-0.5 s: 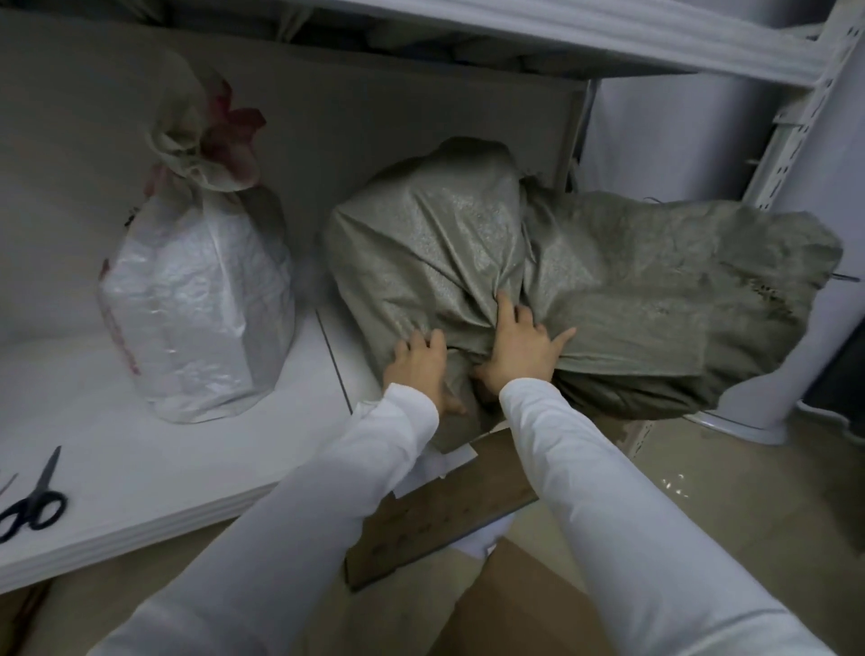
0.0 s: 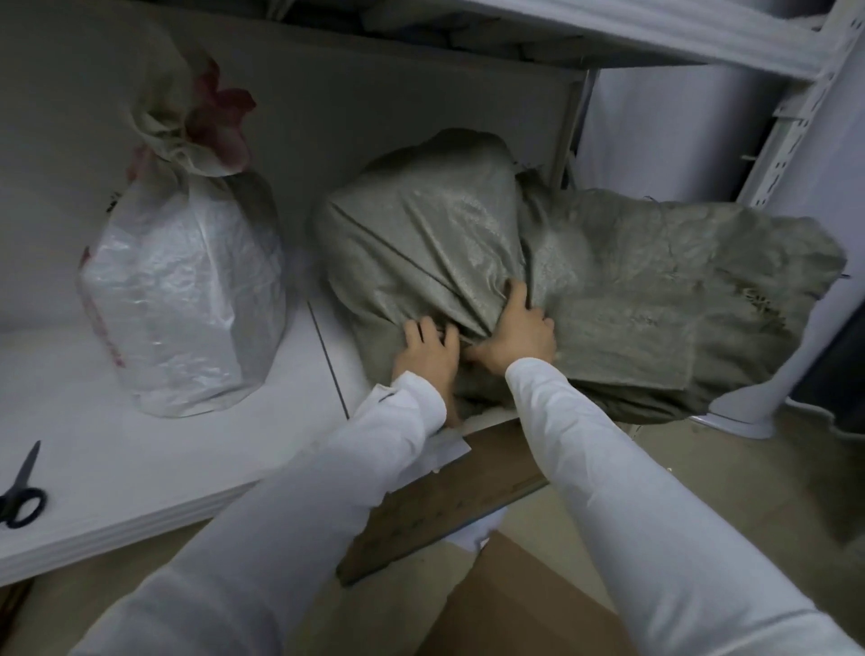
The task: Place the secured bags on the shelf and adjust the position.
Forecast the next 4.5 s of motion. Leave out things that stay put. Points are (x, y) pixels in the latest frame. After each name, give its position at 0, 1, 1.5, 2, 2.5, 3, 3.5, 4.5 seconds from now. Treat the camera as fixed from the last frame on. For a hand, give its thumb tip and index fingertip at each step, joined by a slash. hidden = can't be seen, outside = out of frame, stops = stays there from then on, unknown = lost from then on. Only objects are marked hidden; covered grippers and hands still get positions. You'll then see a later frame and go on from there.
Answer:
large gray-green woven sack: (547, 281) (476, 288) (450, 316) (442, 347) (430, 284) (420, 293) (421, 274) (449, 279)
left hand: (462, 415)/(446, 324) (525, 238)/(483, 209) (494, 296)/(463, 289) (478, 330)/(453, 325) (426, 250)/(415, 255) (438, 420)/(426, 284) (442, 348)/(439, 260) (485, 450)/(417, 349)
right hand: (461, 347)/(510, 286) (562, 274)/(564, 280) (510, 287)/(519, 295) (546, 212)/(576, 247) (512, 113)/(523, 121) (444, 232)/(438, 230) (439, 236)/(454, 231) (529, 270)/(511, 259)

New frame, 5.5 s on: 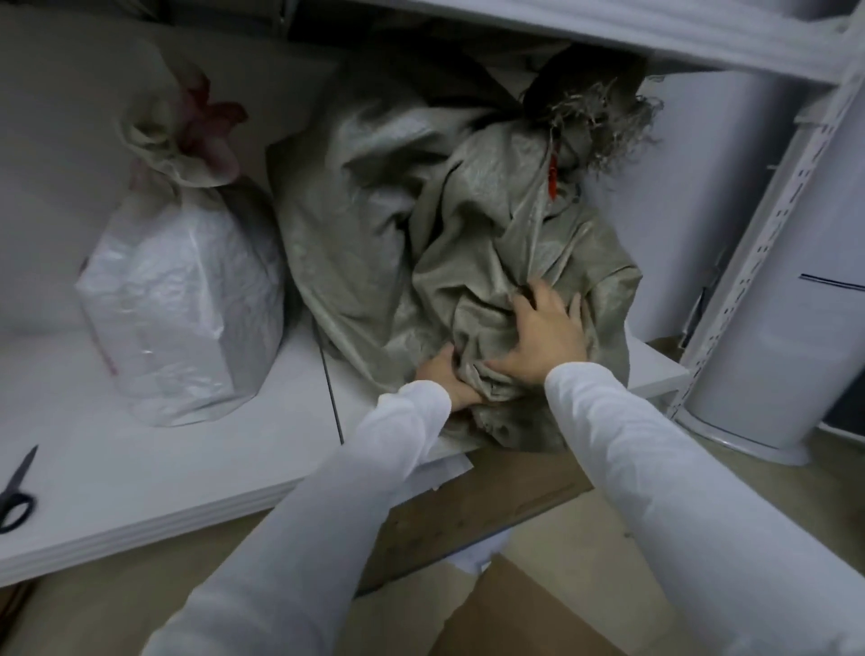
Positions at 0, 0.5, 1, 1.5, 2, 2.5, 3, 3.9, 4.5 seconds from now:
large gray-green woven sack: (453, 243) (463, 241) (522, 242) (550, 249) (548, 289) (548, 289) (548, 289) (583, 286) (572, 286)
white woven sack with pink print: (185, 277) (185, 277) (185, 277) (185, 277) (192, 273) (212, 266) (250, 269) (361, 262) (348, 259)
left hand: (495, 395)/(455, 347) (424, 304)/(327, 254) (496, 305)/(443, 270) (382, 336)/(347, 294) (174, 348)/(94, 295) (167, 308)/(73, 265) (188, 299)/(148, 286) (374, 316)/(306, 299) (520, 393)/(475, 322)
right hand: (479, 355)/(513, 297) (508, 366)/(507, 318) (508, 334)/(511, 296) (422, 352)/(442, 279) (224, 401)/(251, 326) (157, 314)/(226, 292) (266, 307)/(284, 301) (549, 336)/(621, 303) (523, 379)/(582, 327)

